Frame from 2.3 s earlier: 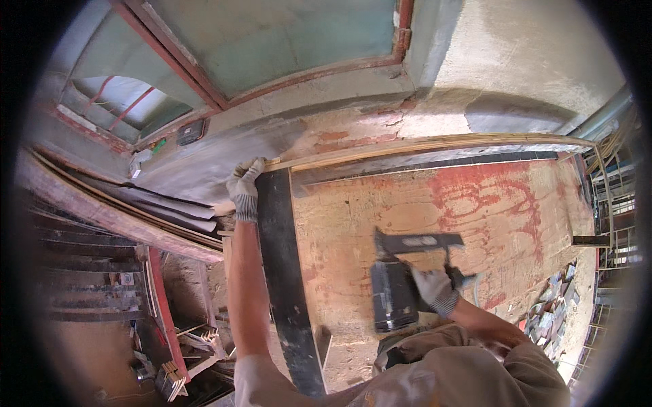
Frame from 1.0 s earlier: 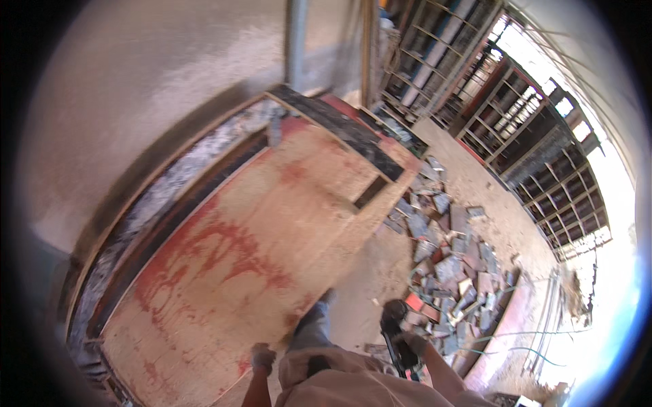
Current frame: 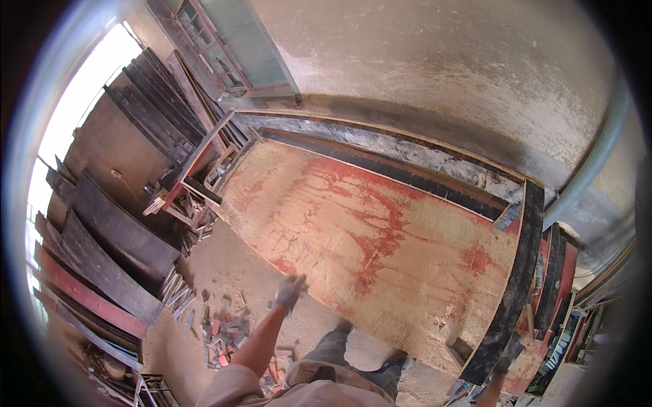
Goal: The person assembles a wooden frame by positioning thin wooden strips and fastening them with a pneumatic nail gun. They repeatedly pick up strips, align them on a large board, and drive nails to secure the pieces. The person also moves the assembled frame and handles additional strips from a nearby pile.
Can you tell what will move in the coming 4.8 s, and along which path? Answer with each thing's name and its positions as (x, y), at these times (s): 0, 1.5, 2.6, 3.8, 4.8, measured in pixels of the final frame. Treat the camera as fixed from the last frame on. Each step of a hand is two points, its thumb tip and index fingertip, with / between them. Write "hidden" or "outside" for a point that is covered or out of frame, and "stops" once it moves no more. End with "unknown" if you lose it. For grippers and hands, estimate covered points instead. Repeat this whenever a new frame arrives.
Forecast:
long mottled board frame with black end strips: (377, 146) (362, 232) (368, 324) (297, 260) (297, 260)
claw hammer with wooden handle: hidden hidden (525, 309) hidden (217, 238)
left hand: (303, 274)/(305, 279) (218, 164)/(233, 159) (271, 254)/(264, 247) (270, 381)/(274, 385) (196, 212)/(194, 200)
right hand: (520, 343)/(518, 349) (540, 361)/(533, 341) (465, 375)/(459, 374) (396, 329)/(402, 330) (226, 263)/(225, 268)

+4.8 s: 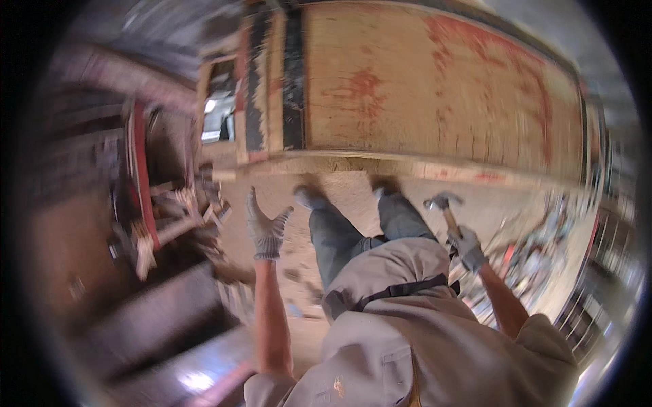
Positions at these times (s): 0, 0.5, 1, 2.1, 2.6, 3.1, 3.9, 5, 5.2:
long mottled board frame with black end strips: (428, 168) (357, 126) (405, 93) (404, 103) (396, 106) (378, 127) (472, 187) (602, 212) (602, 212)
claw hammer with wooden handle: (447, 213) (329, 227) (310, 191) (292, 152) (291, 140) (269, 164) (354, 268) hidden hidden
left hand: (286, 207)/(255, 191) (270, 159)/(273, 149) (268, 148)/(275, 140) (261, 135)/(267, 131) (258, 133)/(267, 128) (260, 137)/(271, 126) (279, 167)/(289, 156) (420, 182)/(403, 161) (445, 185)/(440, 159)
right hand: (449, 230)/(450, 237) (312, 227)/(303, 220) (299, 192)/(289, 184) (292, 176)/(286, 169) (290, 174)/(282, 167) (265, 176)/(257, 169) (334, 269)/(341, 268) (568, 196)/(568, 190) (603, 188)/(601, 182)

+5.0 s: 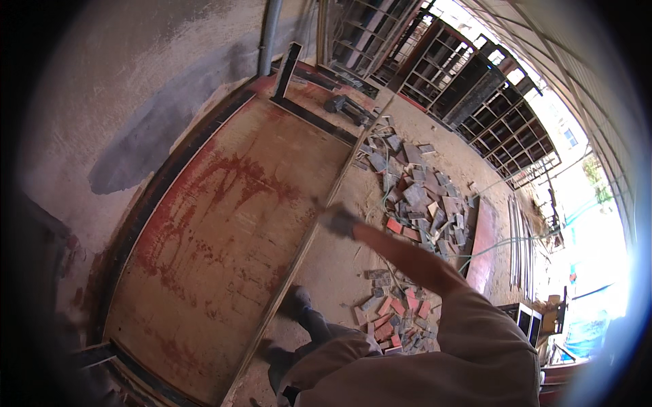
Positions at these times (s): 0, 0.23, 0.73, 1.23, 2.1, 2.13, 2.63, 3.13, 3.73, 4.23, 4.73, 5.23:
long mottled board frame with black end strips: (309, 239) (309, 239) (287, 267) (276, 268) (311, 226) (311, 224) (318, 208) (321, 214) (329, 182) (329, 182) (329, 182) hidden
left hand: (246, 382)/(228, 383) (251, 372)/(229, 370) (278, 321)/(264, 326) (271, 320)/(259, 324) (300, 273)/(279, 276) (301, 269)/(281, 276) (288, 276)/(279, 280) (289, 272)/(275, 280) (336, 238)/(324, 238) (419, 209)/(413, 211) (466, 253)/(464, 254) (484, 265)/(482, 266)
right hand: (320, 215)/(318, 205) (335, 141)/(331, 138) (323, 232)/(312, 215) (320, 228)/(317, 213) (351, 178)/(337, 169) (352, 176)/(337, 169) (336, 177)/(334, 177) (386, 259)/(385, 258) (418, 305)/(415, 311) (445, 303)/(435, 308) (423, 312)/(418, 315) (454, 344)/(448, 346)

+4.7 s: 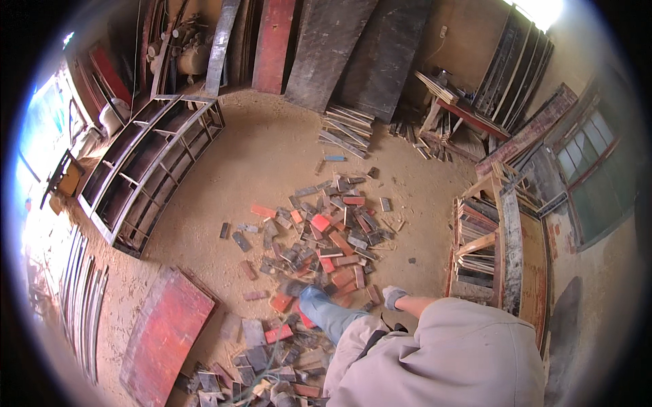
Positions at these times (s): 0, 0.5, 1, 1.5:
left hand: (274, 379)/(276, 378) (240, 358)/(239, 357) (212, 348)/(219, 350) (113, 341)/(114, 338)
right hand: (385, 301)/(386, 297) (301, 246)/(309, 247) (195, 230)/(206, 227) (130, 243)/(135, 241)

